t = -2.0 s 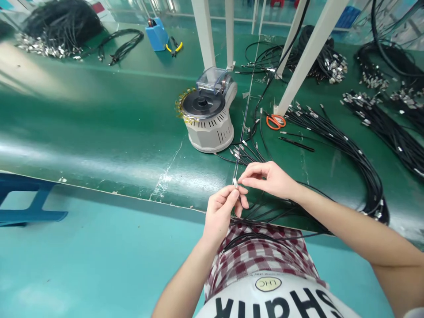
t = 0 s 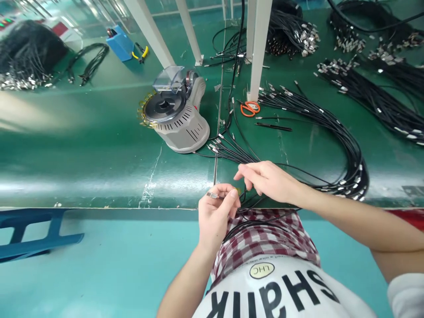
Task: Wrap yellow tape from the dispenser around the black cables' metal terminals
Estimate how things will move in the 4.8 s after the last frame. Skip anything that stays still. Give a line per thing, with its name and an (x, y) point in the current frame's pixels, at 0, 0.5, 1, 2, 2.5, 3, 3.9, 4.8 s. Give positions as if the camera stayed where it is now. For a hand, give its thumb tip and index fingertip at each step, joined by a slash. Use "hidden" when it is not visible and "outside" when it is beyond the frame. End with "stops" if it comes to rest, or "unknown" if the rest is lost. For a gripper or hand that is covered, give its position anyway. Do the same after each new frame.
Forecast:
black cable with metal terminal: (215, 195) (216, 194) (235, 186) (237, 186) (236, 187) (237, 187) (235, 187) (233, 187)
left hand: (236, 190)/(235, 195) (238, 190)/(236, 193) (240, 195)/(236, 176) (239, 196)/(238, 175) (239, 196)/(238, 175) (240, 196)/(238, 175) (235, 188)/(239, 179) (237, 194)/(235, 197)
right hand: (238, 168)/(238, 186) (241, 188)/(240, 191) (239, 190)/(239, 190) (240, 189)/(242, 191) (240, 191)/(241, 192) (240, 189)/(242, 191) (238, 190)/(239, 193) (235, 188)/(232, 187)

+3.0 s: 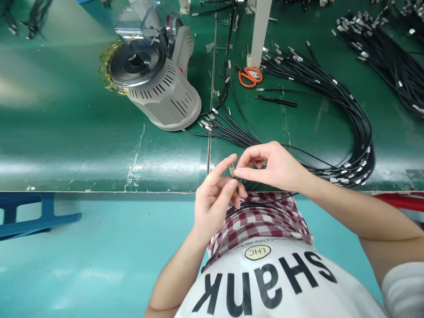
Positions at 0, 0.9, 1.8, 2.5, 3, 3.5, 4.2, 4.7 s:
black cable with metal terminal: (233, 170) (230, 171) (228, 170) (226, 170) (219, 168) (189, 193) hidden hidden
black cable with metal terminal: hidden hidden hidden hidden hidden hidden (214, 147) (195, 155)
piece of yellow tape: (235, 175) (232, 174) (229, 173) (227, 173) (221, 171) (181, 192) hidden hidden
left hand: (236, 181)/(234, 156) (230, 172)/(236, 161) (233, 179)/(230, 182) (234, 181)/(229, 182) (226, 180)/(225, 183) (189, 187)/(189, 184) (209, 160)/(207, 148) (208, 158)/(219, 161)
right hand: (236, 174)/(239, 176) (234, 175)/(235, 178) (230, 172)/(227, 170) (228, 175)/(230, 174) (220, 165)/(222, 169) (222, 136)/(226, 137) (229, 153)/(227, 152) (223, 139)/(223, 142)

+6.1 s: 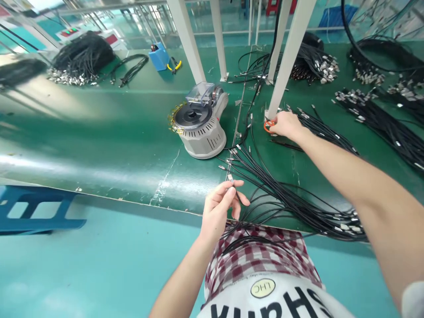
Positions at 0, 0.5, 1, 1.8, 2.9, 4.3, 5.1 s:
orange-handled scissors: (270, 126) (336, 204) (352, 241) (348, 243) (344, 242) (341, 245) (339, 247)
black cable with metal terminal: (231, 178) (296, 214) (312, 234) (307, 233) (302, 233) stops
left hand: (235, 189)/(241, 186) (288, 217)/(295, 216) (305, 236)/(316, 233) (302, 236)/(312, 237) (296, 236)/(306, 236) stops
right hand: (271, 128)/(272, 127) (326, 218)/(329, 208) (345, 240)/(369, 241) (347, 241)/(380, 248) (339, 239)/(369, 246) (333, 243)/(363, 251) (335, 242)/(355, 252)

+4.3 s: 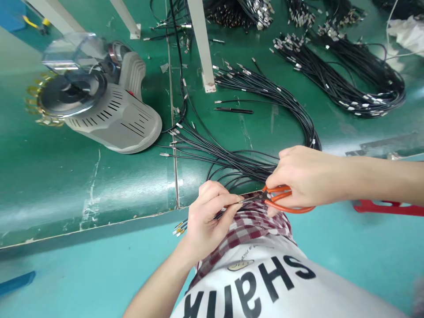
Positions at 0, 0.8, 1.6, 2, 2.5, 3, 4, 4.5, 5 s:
orange-handled scissors: (276, 198) (275, 200) (274, 203) (275, 203) (271, 200) (272, 202) (235, 120) (226, 123) (226, 123)
black cable with metal terminal: (242, 201) (243, 202) (243, 201) (242, 201) (241, 200) (241, 200) (169, 181) (141, 183) (134, 186)
left hand: (237, 205)/(245, 203) (239, 204)/(247, 203) (239, 205)/(246, 204) (239, 205)/(245, 202) (239, 205)/(245, 203) (239, 204)/(245, 202) (171, 191)/(182, 187) (146, 189)/(163, 194) (139, 189)/(153, 196)
right hand: (273, 197)/(296, 194) (276, 194)/(292, 197) (274, 196)/(292, 197) (272, 199)/(292, 198) (276, 191)/(291, 197) (279, 190)/(293, 199) (240, 126)/(241, 122) (140, 191)/(148, 185) (135, 185)/(142, 188)

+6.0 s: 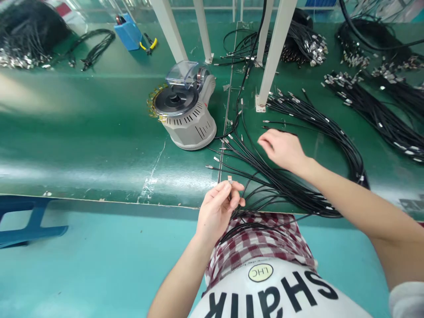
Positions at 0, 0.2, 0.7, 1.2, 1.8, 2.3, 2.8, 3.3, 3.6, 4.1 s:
orange-handled scissors: (277, 142) (277, 142) (289, 149) (305, 212) (296, 220) (295, 228) (299, 226) stops
black cable with metal terminal: (230, 180) (239, 182) (283, 205) (289, 219) (280, 228) (281, 235) (280, 234) (280, 235) (285, 237) (284, 238)
left hand: (231, 183)/(243, 189) (239, 185)/(251, 189) (283, 209)/(286, 206) (288, 224)/(291, 222) (287, 238)/(284, 231) (286, 241)/(285, 235) (282, 238)/(286, 235) (285, 241)/(286, 238) (290, 242)/(289, 238) (289, 245)/(290, 240)
right hand: (262, 146)/(261, 146) (278, 148)/(279, 142) (299, 152)/(293, 147) (304, 221)/(312, 211) (298, 227)/(304, 217) (296, 234)/(304, 222) (295, 216)/(305, 216) (297, 220)/(308, 214) (303, 218)/(311, 216) (302, 211)/(311, 216)

